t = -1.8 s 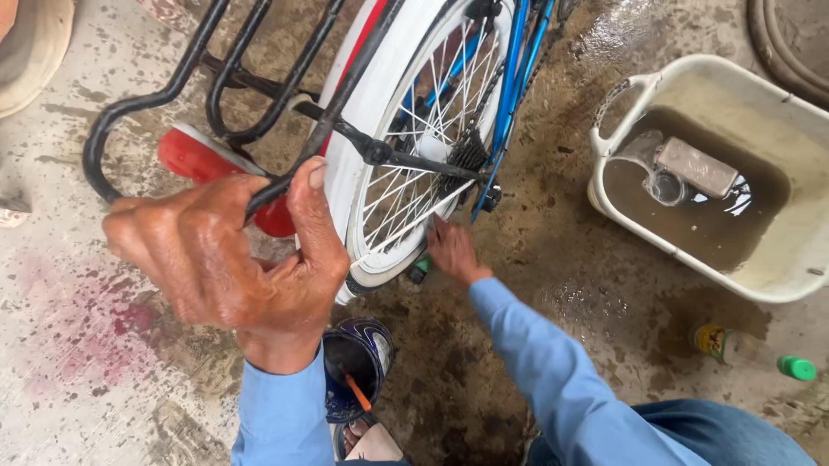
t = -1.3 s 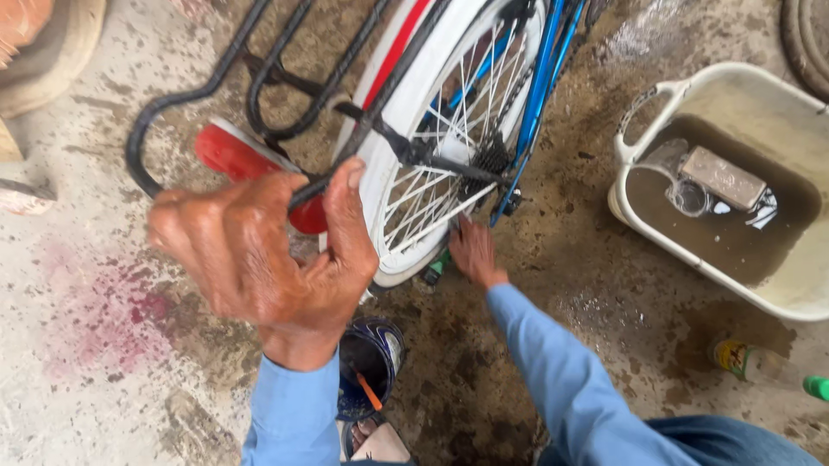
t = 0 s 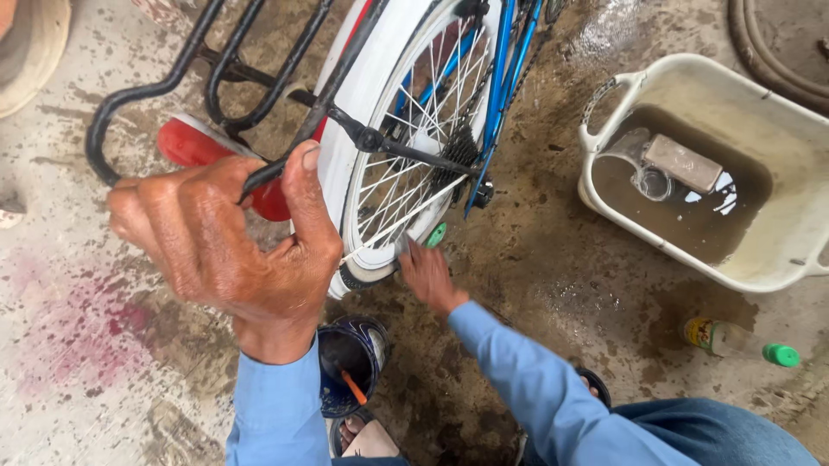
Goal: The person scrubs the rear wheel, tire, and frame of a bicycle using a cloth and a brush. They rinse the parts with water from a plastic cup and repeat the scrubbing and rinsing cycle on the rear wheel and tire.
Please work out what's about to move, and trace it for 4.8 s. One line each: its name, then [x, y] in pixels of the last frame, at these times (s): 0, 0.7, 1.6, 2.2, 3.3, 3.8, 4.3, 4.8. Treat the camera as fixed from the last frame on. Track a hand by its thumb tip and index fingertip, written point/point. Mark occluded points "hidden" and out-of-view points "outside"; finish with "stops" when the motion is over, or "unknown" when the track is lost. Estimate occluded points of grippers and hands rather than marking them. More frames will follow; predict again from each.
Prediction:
gray scrubbing cloth: [403, 246] [414, 245] [428, 236] [434, 229] hidden hidden hidden hidden
clear plastic cup: [624, 153] [624, 153] [624, 153] [624, 153] [624, 153] [624, 153] [624, 163] [623, 170]
left hand: [309, 146]/[253, 166] [304, 147]/[251, 163] [301, 152]/[241, 170] [306, 143]/[249, 165] [312, 154]/[253, 159] [301, 160]/[246, 169] [305, 161]/[248, 173] [318, 166]/[257, 180]
right hand: [405, 256]/[406, 244] [424, 258]/[425, 245] [427, 250]/[426, 234] [424, 246]/[428, 233] [321, 387]/[321, 378] [444, 316]/[436, 307] [653, 175]/[628, 135] [636, 201]/[611, 156]

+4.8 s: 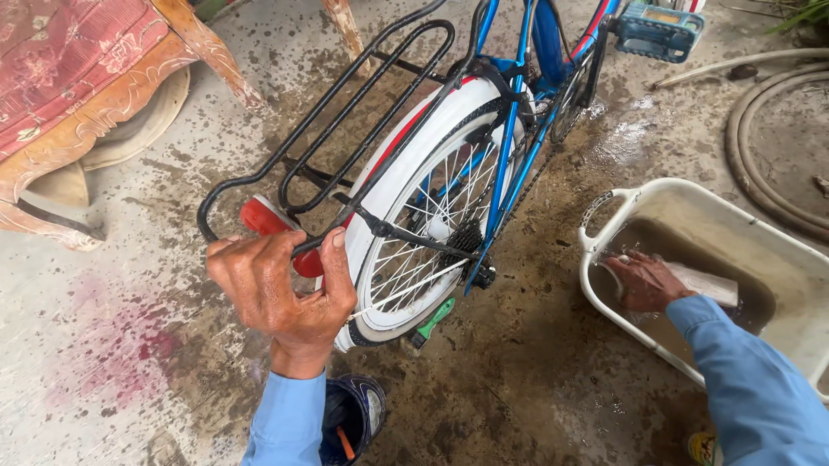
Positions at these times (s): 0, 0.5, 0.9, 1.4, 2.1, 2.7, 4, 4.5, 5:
clear plastic cup: [613, 272] [613, 278] [651, 267] [594, 203] [594, 184] [564, 155] [693, 323] [659, 284] [432, 193]
left hand: [340, 231]/[299, 234] [339, 234]/[299, 235] [337, 239]/[294, 228] [425, 294]/[406, 260] [384, 253]/[386, 224] [383, 254]/[386, 226] [400, 250]/[396, 227] [383, 248]/[399, 233] [385, 232]/[401, 217]
right hand: [625, 303]/[602, 258] [616, 293]/[616, 262] [640, 285]/[648, 262] [588, 237]/[602, 187] [576, 216]/[606, 179] [559, 185]/[584, 152] [696, 339]/[698, 306] [655, 314]/[670, 266] [463, 227]/[466, 187]

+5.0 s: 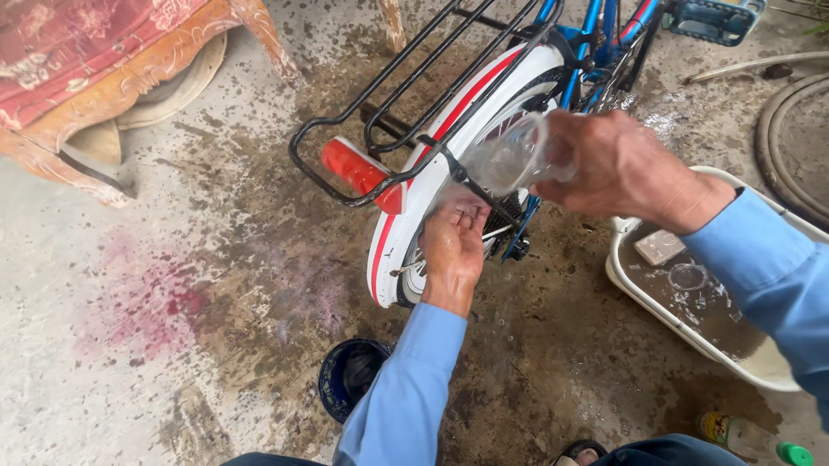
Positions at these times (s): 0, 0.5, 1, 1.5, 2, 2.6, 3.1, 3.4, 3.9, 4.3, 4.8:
clear plastic cup: [516, 153] [587, 229] [459, 244] [685, 261] [691, 304] [510, 273] [698, 291] [677, 304] [620, 211] [608, 181] [594, 242]
left hand: [443, 197]/[458, 185] [456, 253]/[452, 241] [423, 239]/[400, 219] [421, 245]/[401, 224] [421, 243]/[378, 213] [454, 280]/[456, 281] [446, 276]/[451, 276] [451, 273]/[453, 269] [468, 243]/[476, 239] [460, 245]/[460, 238] [459, 265]/[456, 245]
right hand: [543, 186]/[547, 149] [592, 257]/[592, 207] [489, 266]/[479, 229] [679, 285]/[695, 258] [703, 321]/[711, 300] [531, 292]/[542, 270] [699, 298]/[715, 280] [678, 313]/[686, 303] [641, 234]/[635, 195] [614, 204]/[623, 173] [620, 258]/[614, 223]

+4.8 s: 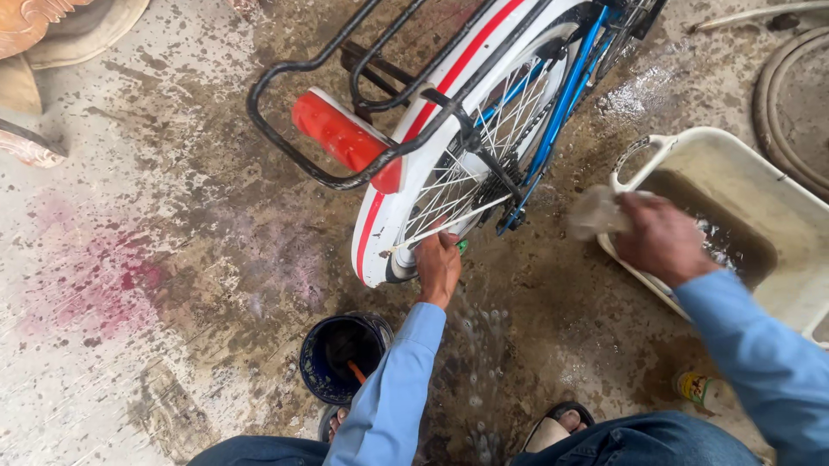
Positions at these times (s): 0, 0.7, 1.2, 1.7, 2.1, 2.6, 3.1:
clear plastic cup: [597, 214] [688, 273] [705, 248] [495, 254] [622, 250] [690, 266] [689, 226]
left hand: [450, 237]/[447, 215] [457, 271]/[443, 242] [466, 270]/[455, 230] [419, 260]/[407, 259] [433, 266]/[418, 255] [473, 260]/[462, 251] [512, 251]/[496, 242]
right hand: [624, 231]/[620, 193] [691, 283]/[706, 259] [695, 270]/[704, 247] [520, 267]/[513, 234] [641, 267]/[652, 234] [689, 281]/[706, 253] [690, 249]/[701, 221]

